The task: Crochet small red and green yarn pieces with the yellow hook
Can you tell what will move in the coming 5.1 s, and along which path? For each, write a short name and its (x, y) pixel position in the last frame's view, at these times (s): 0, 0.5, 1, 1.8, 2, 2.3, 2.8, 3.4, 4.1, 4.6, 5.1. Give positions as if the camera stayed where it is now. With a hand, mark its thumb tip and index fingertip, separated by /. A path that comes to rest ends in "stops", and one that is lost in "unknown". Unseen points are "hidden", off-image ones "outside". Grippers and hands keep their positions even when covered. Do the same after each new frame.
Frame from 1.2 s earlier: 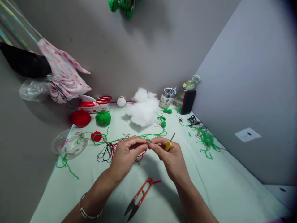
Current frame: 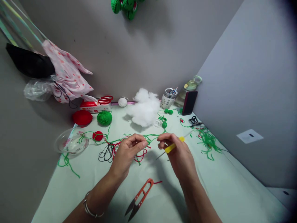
yellow crochet hook: (174, 146) (182, 151) (167, 164) (163, 182) (165, 176) (182, 147) (179, 147) (177, 149) (182, 151) (171, 171) (181, 151)
small green crochet piece with working yarn: (148, 142) (147, 143) (147, 143) (149, 144) (149, 145) (152, 146) (156, 149) (152, 154) (154, 148) (146, 149) (156, 151)
left hand: (148, 141)/(146, 145) (147, 141)/(145, 146) (147, 141)/(144, 146) (148, 142)/(145, 148) (149, 143)/(146, 149) (151, 143)/(149, 148) (157, 148)/(154, 153) (124, 131)/(139, 164) (154, 145)/(155, 137) (161, 152)/(153, 131) (161, 154)/(160, 139)
right hand: (172, 132)/(159, 140) (164, 144)/(160, 151) (157, 153)/(153, 150) (154, 158)/(146, 155) (155, 156)/(147, 153) (168, 143)/(162, 146) (164, 143)/(158, 145) (165, 148)/(158, 151) (167, 147)/(158, 147) (158, 154)/(151, 148) (166, 146)/(160, 147)

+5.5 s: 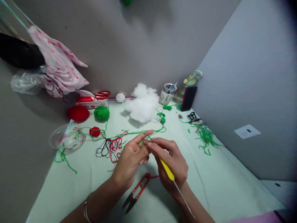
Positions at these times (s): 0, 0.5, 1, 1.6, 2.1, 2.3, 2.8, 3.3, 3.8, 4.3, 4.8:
yellow crochet hook: (167, 168) (181, 146) (180, 146) (182, 168) (161, 171) (189, 151) (164, 169) (181, 144) (185, 149) (183, 165) (179, 172)
small green crochet piece with working yarn: (144, 145) (154, 145) (153, 146) (150, 144) (153, 144) (149, 142) (152, 142) (154, 144) (153, 145) (152, 146) (151, 143)
left hand: (156, 143)/(155, 131) (160, 145)/(156, 130) (158, 147)/(156, 130) (152, 141)/(150, 128) (156, 144)/(154, 132) (153, 142)/(153, 132) (156, 143)/(155, 133) (157, 145)/(158, 134) (154, 142)/(154, 133) (151, 143)/(154, 135) (148, 143)/(150, 132)
right hand: (155, 150)/(148, 144) (163, 143)/(158, 143) (164, 144)/(159, 144) (161, 155)/(155, 149) (155, 153)/(146, 146) (170, 146)/(163, 144) (156, 150)/(150, 144) (164, 140)/(157, 140) (168, 145)/(159, 143) (164, 154)/(155, 152) (159, 155)/(153, 150)

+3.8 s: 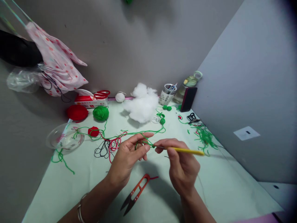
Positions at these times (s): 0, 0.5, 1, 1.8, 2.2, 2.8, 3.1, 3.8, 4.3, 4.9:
yellow crochet hook: (185, 151) (183, 168) (178, 174) (182, 152) (191, 148) (188, 149) (183, 139) (188, 156) (197, 152) (188, 143)
left hand: (153, 143)/(154, 134) (150, 144)/(153, 136) (147, 144)/(149, 132) (159, 152)/(158, 138) (154, 144)/(154, 136) (154, 145)/(154, 136) (155, 149)/(157, 142) (152, 144)/(151, 135) (155, 146)/(153, 133) (154, 146)/(153, 135)
right hand: (168, 146)/(159, 144) (164, 155)/(154, 153) (158, 156)/(152, 152) (164, 145)/(158, 146) (169, 144)/(163, 142) (171, 144)/(163, 144) (173, 140)/(165, 146) (169, 151)/(160, 147) (174, 147)/(166, 146) (175, 143)/(165, 144)

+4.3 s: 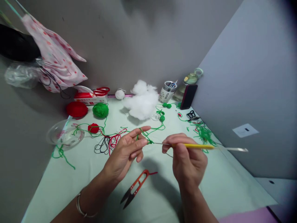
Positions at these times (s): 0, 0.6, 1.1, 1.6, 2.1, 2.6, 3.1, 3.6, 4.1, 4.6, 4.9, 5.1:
yellow crochet hook: (195, 146) (187, 138) (192, 145) (170, 165) (185, 139) (186, 142) (186, 140) (159, 167) (182, 149) (182, 157) (179, 171) (175, 176)
small green crochet piece with working yarn: (150, 142) (152, 145) (153, 145) (148, 141) (154, 145) (153, 145) (155, 145) (151, 143) (154, 145) (155, 156) (152, 163) (147, 159)
left hand: (154, 141)/(152, 129) (153, 141)/(152, 131) (155, 143)/(154, 133) (156, 143)/(155, 133) (156, 144)/(156, 134) (154, 144)/(154, 134) (157, 145)/(158, 135) (154, 143)/(154, 130) (157, 144)/(156, 134) (159, 154)/(156, 137) (152, 154)/(152, 144) (153, 159)/(148, 141)
right hand: (173, 142)/(165, 141) (174, 138)/(164, 139) (173, 142)/(164, 143) (156, 148)/(151, 143) (172, 138)/(161, 140) (170, 139)/(161, 141) (171, 138)/(162, 139) (150, 153)/(144, 147) (161, 144)/(155, 143) (161, 151)/(157, 150) (156, 161)/(152, 161) (152, 164)/(146, 160)

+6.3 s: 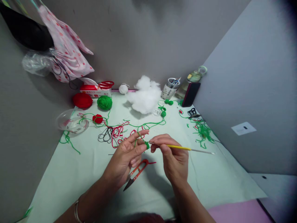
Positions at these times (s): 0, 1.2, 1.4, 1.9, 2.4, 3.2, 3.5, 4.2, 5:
yellow crochet hook: (177, 147) (176, 155) (174, 145) (176, 143) (200, 148) (175, 145) (175, 145) (171, 144) (165, 144)
small green crochet piece with working yarn: (147, 146) (146, 145) (147, 146) (148, 146) (169, 148) (153, 148) (151, 146) (151, 147) (151, 150)
left hand: (151, 144)/(148, 131) (149, 142)/(150, 135) (151, 145)/(150, 134) (151, 146)/(151, 135) (172, 145)/(170, 131) (155, 146)/(154, 137) (154, 144)/(152, 133) (157, 150)/(154, 135) (149, 146)/(149, 136)
right hand: (161, 143)/(153, 144) (157, 147)/(150, 142) (159, 142)/(152, 144) (162, 142)/(154, 143) (183, 142)/(175, 143) (160, 142)/(154, 142) (160, 142)/(154, 141) (158, 143)/(153, 144) (151, 147)/(155, 147)

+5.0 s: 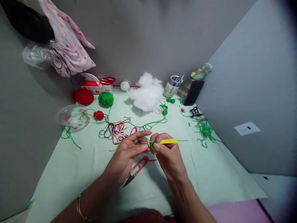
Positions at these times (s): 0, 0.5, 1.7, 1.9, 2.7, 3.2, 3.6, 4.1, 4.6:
yellow crochet hook: (168, 141) (166, 141) (165, 144) (164, 142) (167, 166) (174, 146) (170, 148) (173, 150) (167, 158)
small green crochet piece with working yarn: (153, 147) (157, 146) (148, 141) (146, 141) (144, 142) (141, 141) (143, 142) (140, 141) (143, 143)
left hand: (150, 143)/(150, 133) (147, 142)/(148, 134) (148, 141)/(142, 127) (145, 140)/(141, 126) (144, 140)/(141, 129) (141, 138)/(141, 130) (145, 142)/(143, 128) (141, 140)/(143, 130) (146, 142)/(145, 131)
right hand: (153, 144)/(157, 144) (156, 143)/(160, 144) (149, 141)/(153, 142) (155, 139)/(151, 135) (149, 151)/(141, 144) (159, 144)/(154, 143) (156, 144)/(151, 141) (158, 147)/(151, 142) (149, 148)/(142, 143)

